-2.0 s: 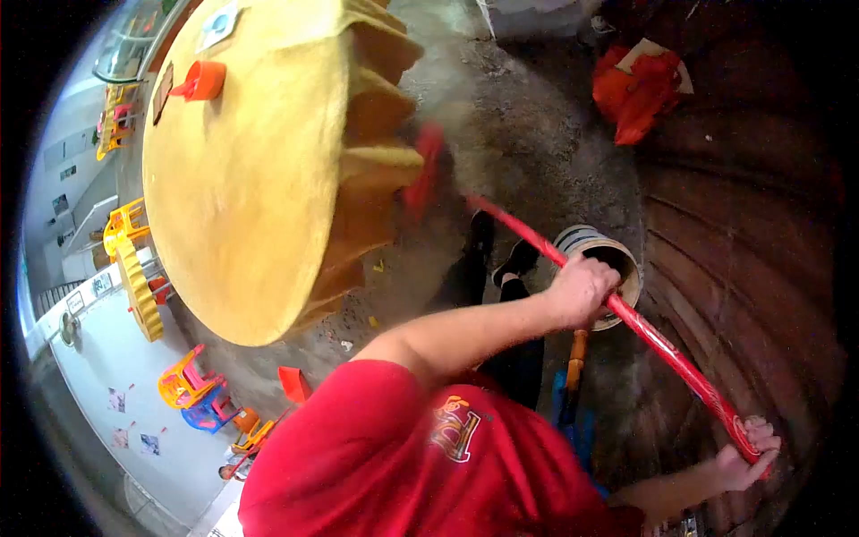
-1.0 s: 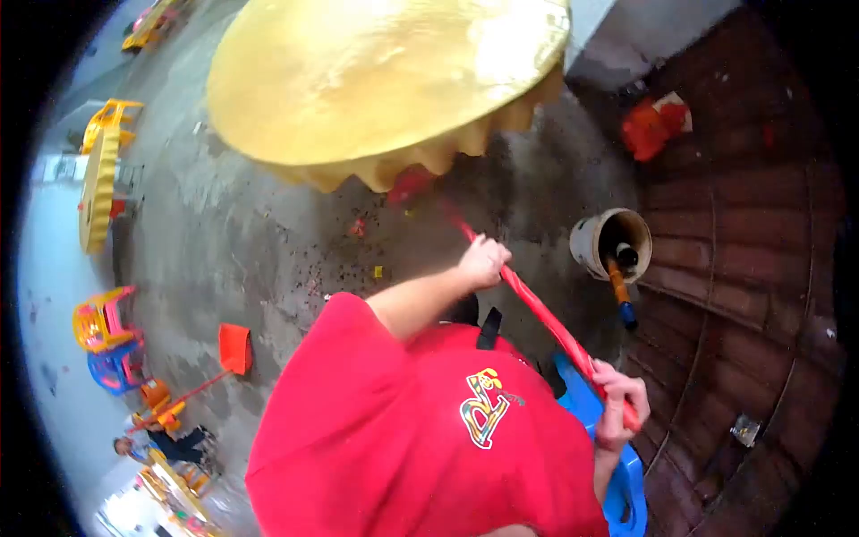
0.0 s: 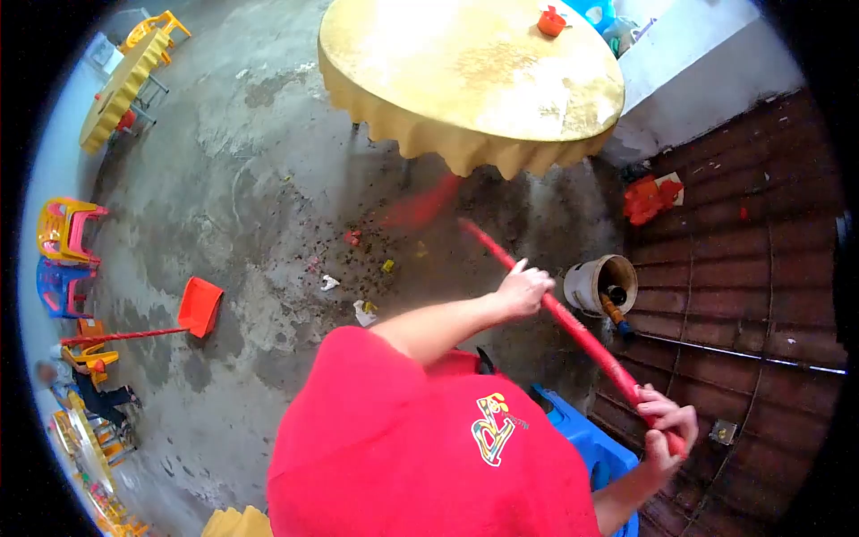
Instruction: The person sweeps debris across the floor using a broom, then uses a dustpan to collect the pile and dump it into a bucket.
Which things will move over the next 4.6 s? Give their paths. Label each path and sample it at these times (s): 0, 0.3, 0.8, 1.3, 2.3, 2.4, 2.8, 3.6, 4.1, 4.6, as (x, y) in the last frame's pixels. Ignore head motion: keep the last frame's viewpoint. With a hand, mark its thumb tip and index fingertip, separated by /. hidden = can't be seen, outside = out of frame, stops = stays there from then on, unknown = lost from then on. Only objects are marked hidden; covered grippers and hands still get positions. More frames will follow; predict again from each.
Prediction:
red long-handled broom: (499, 254) (504, 217) (406, 219) (387, 213) (366, 182) (368, 197) (380, 204) (422, 249) (675, 284) hidden
left hand: (541, 303)/(549, 292) (542, 253)/(531, 249) (503, 267)/(479, 263) (488, 252)/(467, 254) (427, 209)/(416, 212) (439, 226)/(426, 230) (453, 234)/(442, 237) (517, 284)/(503, 278) (639, 501)/(644, 471) unknown
right hand: (652, 433)/(660, 423) (521, 309)/(533, 304) (619, 390)/(608, 354) (556, 336)/(559, 333) (436, 269)/(435, 261) (466, 267)/(464, 267) (495, 279)/(492, 281) (695, 333)/(675, 339) (732, 271)/(720, 286) (614, 228)/(626, 251)

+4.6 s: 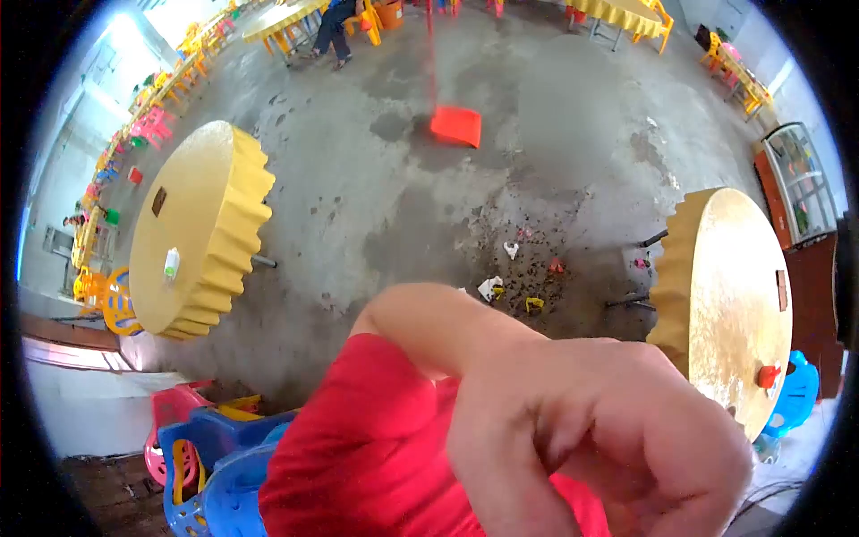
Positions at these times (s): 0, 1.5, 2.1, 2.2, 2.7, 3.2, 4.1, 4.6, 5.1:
red long-handled broom: hidden (530, 456) (573, 348) (565, 355) (517, 376) (527, 310) (529, 201) (482, 186) (492, 111)
right hand: (729, 409)/(716, 429) outside (568, 459)/(565, 474) (560, 497)/(558, 509) (557, 496)/(559, 509) (581, 462)/(586, 464) (681, 104)/(683, 127) (616, 101)/(617, 108) (592, 10)/(606, 20)

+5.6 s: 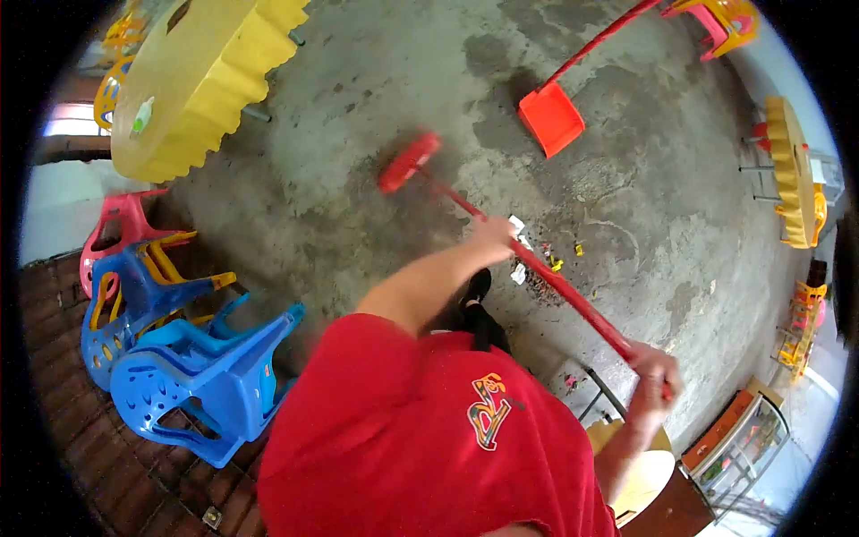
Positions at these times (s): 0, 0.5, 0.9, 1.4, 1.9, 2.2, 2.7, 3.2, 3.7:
red long-handled broom: (472, 211) (536, 271) (273, 269) (175, 284) (103, 230) (102, 203) (109, 206) (97, 204) (125, 236)
left hand: (510, 244)/(504, 242) (604, 314)/(594, 310) (358, 245)/(348, 244) (237, 242)/(234, 247) (136, 200)/(133, 206) (134, 177)/(133, 182) (136, 191)/(131, 196) (140, 183)/(139, 188) (133, 239)/(138, 243)
right hand: (653, 363)/(645, 368) (752, 480)/(741, 470) (469, 294)/(476, 300) (100, 251)/(105, 251) (86, 213)/(85, 200) (84, 193)/(82, 187) (101, 204)/(99, 201) (52, 188)/(53, 186) (72, 211)/(72, 214)

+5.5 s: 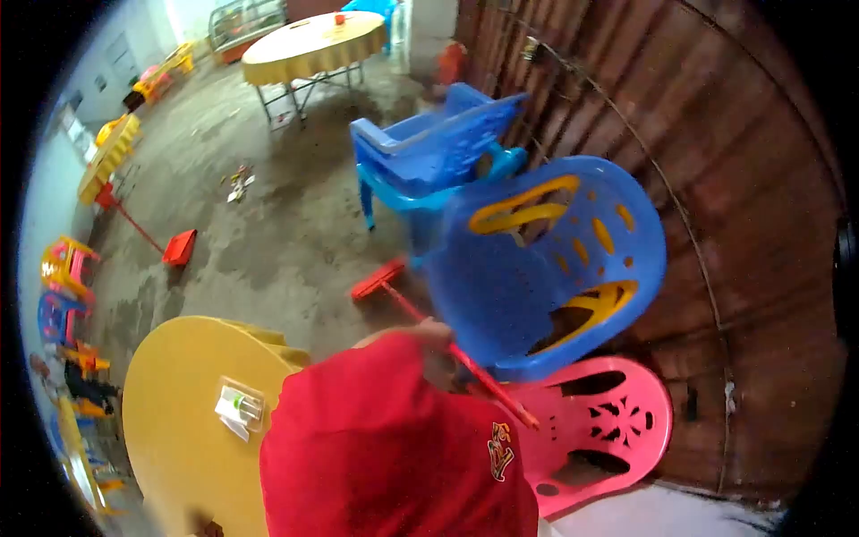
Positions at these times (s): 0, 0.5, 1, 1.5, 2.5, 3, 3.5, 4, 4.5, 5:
red long-handled broom: (421, 317) (329, 267) (328, 195) (307, 131) (324, 59) (284, 61) (288, 71) (282, 86) (361, 50) (359, 67)
left hand: (439, 353)/(442, 347) (389, 312)/(390, 309) (362, 239)/(367, 226) (327, 160)/(330, 151) (344, 74)/(344, 75) (304, 71)/(302, 72) (310, 68)/(310, 69) (306, 101)/(304, 103) (375, 66)/(371, 67) (358, 88)/(355, 86)
right hand: (655, 523)/(663, 506) (439, 347)/(451, 343) (355, 239)/(365, 240) (335, 138)/(342, 139) (303, 50)/(303, 48) (297, 22)/(299, 24) (324, 10)/(326, 13) (332, 51)/(331, 52) (397, 28)/(395, 30) (395, 63)/(391, 63)

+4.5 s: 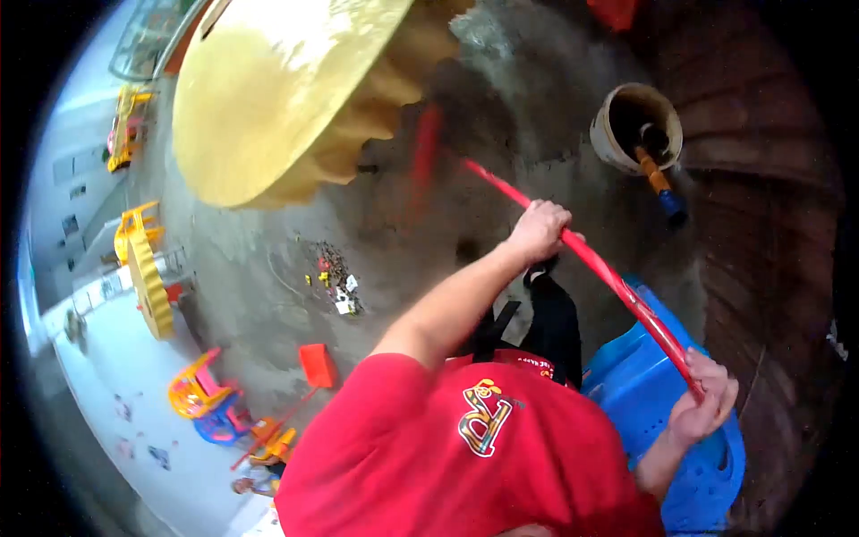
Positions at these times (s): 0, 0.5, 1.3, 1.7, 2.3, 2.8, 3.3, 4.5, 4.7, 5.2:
red long-handled broom: (517, 196) (466, 105) (467, 143) (409, 112) (405, 127) (435, 147) (447, 125) (428, 134) (453, 167) (480, 247)
left hand: (574, 239)/(557, 229) (477, 139)/(468, 136) (511, 180)/(511, 175) (390, 118)/(391, 113) (417, 153)/(415, 151) (454, 166)/(446, 167) (480, 154)/(480, 149) (451, 167)/(443, 159) (478, 188)/(470, 182) (554, 271)/(549, 261)
right hand: (712, 378)/(703, 380) (599, 142)/(591, 149) (595, 265)/(589, 261) (464, 149)/(464, 148) (499, 175)/(499, 175) (547, 166)/(545, 169) (551, 212)/(546, 217) (517, 204)/(515, 211) (559, 243)/(559, 245) (709, 308)/(713, 309)

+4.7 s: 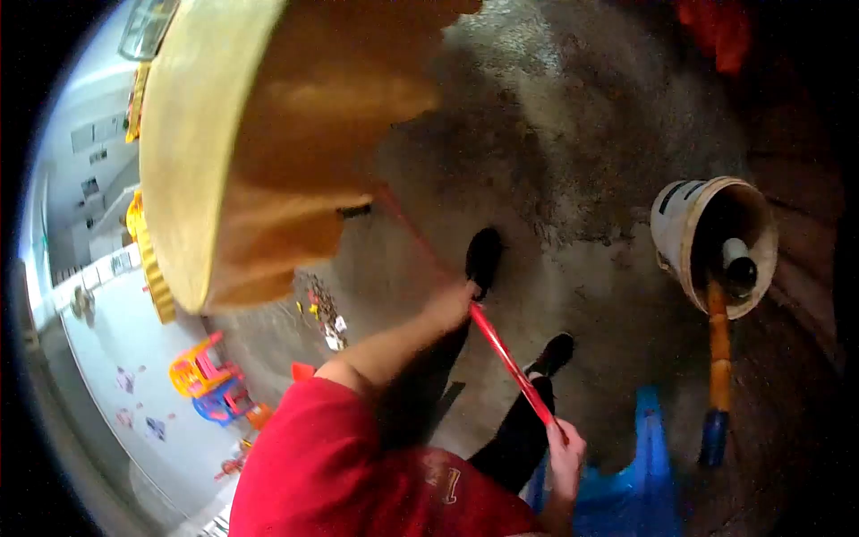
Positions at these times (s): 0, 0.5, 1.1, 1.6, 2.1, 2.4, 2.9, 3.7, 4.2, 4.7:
red long-handled broom: (440, 271) (421, 476) (242, 457) (219, 450) (189, 402) (166, 371) (169, 382) (158, 364) (172, 375) (157, 354)
left hand: (475, 300)/(466, 287) (520, 496)/(518, 484) (265, 454)/(265, 448) (225, 408)/(235, 415) (200, 368)/(204, 376) (168, 331)/(172, 334) (173, 338)/(180, 344) (161, 323)/(165, 325) (177, 346)/(181, 349) (162, 331)/(162, 331)

